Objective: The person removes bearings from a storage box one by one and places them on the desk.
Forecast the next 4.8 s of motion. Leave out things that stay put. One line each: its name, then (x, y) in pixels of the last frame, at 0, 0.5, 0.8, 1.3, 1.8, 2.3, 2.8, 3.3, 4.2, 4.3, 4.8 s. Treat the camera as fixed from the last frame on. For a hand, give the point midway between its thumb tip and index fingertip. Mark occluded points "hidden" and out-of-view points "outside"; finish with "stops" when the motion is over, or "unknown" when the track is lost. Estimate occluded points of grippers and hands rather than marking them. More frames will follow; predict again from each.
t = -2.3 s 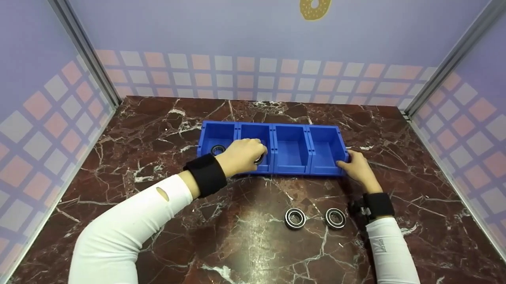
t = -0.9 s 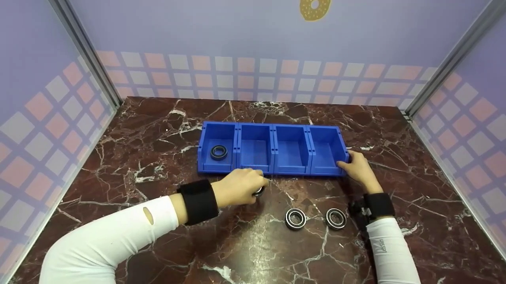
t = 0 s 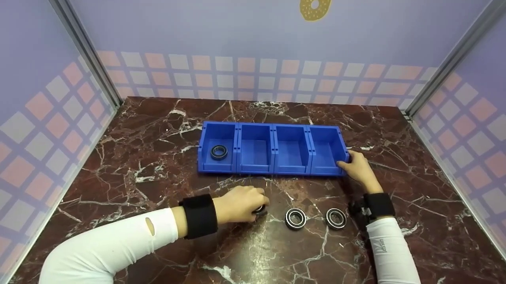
black and silver ball bearing: (258, 207) (258, 213) (258, 216) (257, 218) (256, 218) stops
left hand: (255, 208) (255, 213) (255, 216) (254, 218) (255, 217) (256, 217) (256, 216) (257, 211) (256, 194) (255, 191) (253, 176)

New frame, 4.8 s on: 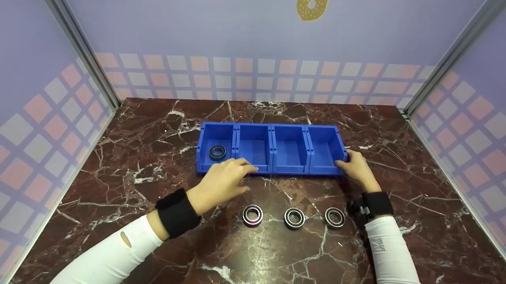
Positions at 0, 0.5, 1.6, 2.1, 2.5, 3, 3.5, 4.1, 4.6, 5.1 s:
left hand: (251, 176) (245, 164) (228, 149) (226, 149) (223, 148) stops

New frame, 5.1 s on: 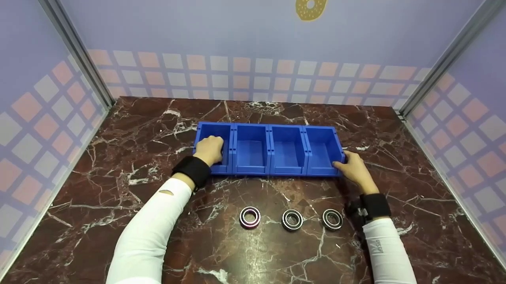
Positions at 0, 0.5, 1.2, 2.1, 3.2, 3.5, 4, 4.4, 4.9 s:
black and silver ball bearing: hidden hidden (220, 147) (219, 141) (216, 137) (216, 138) (214, 140) (214, 143) (213, 148)
left hand: (217, 149) (217, 150) (217, 148) (218, 141) (216, 136) (215, 137) (215, 139) (215, 142) (213, 147)

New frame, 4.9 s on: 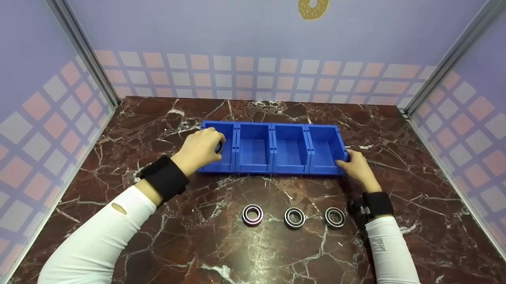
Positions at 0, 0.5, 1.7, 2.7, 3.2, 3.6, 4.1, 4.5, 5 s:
black and silver ball bearing: (217, 147) (217, 152) (216, 178) (216, 202) (216, 211) (215, 216) stops
left hand: (217, 146) (217, 151) (216, 178) (217, 201) (214, 210) (214, 216) stops

